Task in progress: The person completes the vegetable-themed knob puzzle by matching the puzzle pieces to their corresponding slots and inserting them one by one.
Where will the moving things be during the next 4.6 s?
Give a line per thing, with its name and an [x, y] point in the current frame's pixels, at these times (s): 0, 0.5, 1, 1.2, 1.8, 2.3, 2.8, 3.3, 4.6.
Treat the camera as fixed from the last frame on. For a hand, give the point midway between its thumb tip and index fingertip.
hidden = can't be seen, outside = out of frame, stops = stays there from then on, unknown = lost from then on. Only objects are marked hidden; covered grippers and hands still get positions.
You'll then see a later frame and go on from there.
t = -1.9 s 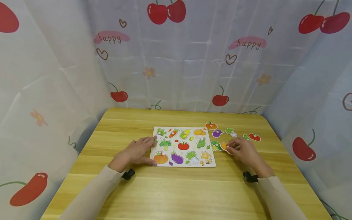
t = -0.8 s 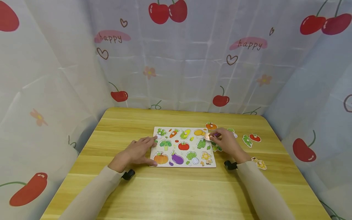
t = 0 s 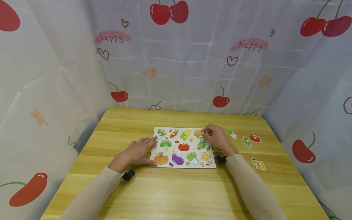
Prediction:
right hand: [204, 134] [202, 133] [201, 133] [201, 133] [200, 133] [202, 133] [208, 133] [215, 138] [219, 148]

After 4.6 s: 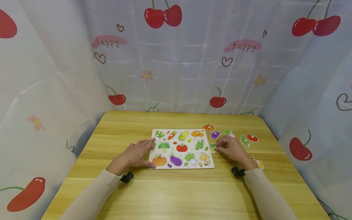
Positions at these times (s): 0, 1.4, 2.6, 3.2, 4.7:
green broccoli puzzle piece: [214, 147] [213, 144] [198, 143] [183, 145] [163, 146]
right hand: [217, 148] [216, 144] [200, 144] [185, 145] [164, 146]

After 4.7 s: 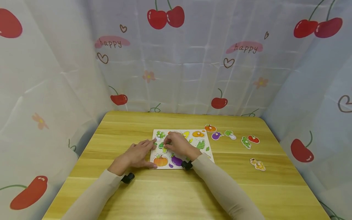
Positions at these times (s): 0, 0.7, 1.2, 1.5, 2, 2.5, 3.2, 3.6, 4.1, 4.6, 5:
right hand: [165, 146] [165, 146] [166, 147] [169, 145] [181, 140] [196, 136] [228, 134] [244, 133] [253, 136] stops

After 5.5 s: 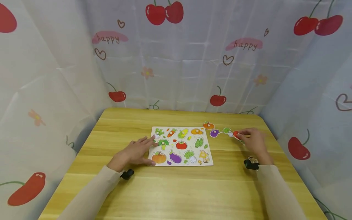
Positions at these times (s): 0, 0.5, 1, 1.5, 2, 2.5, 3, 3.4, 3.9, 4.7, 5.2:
red tomato puzzle piece: [237, 135] [221, 137] [202, 139] [187, 141] [182, 145] stops
right hand: [239, 134] [222, 136] [203, 139] [188, 142] [182, 145] [181, 145] [180, 145] [180, 145] [181, 145] [190, 139] [202, 129]

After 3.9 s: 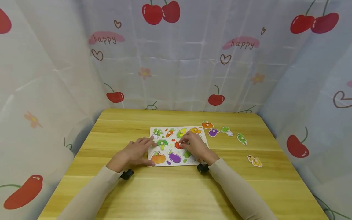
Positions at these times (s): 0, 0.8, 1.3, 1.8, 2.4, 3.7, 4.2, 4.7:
orange pumpkin puzzle piece: [207, 125] [207, 125] [207, 125] [207, 125] [207, 125] [208, 126] [206, 126] [198, 130]
right hand: [180, 145] [188, 139] [200, 129] [208, 125] [208, 125] [211, 126] [208, 127] [201, 131]

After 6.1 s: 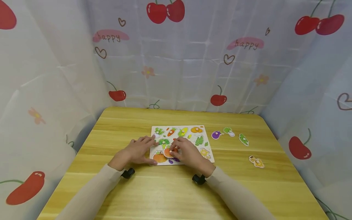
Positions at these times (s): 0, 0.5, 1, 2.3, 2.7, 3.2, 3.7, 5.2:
orange pumpkin puzzle piece: [170, 152] [160, 157] stops
right hand: [172, 153] [163, 157] [161, 157] [162, 157] [168, 154] [179, 148] [194, 142] [217, 134]

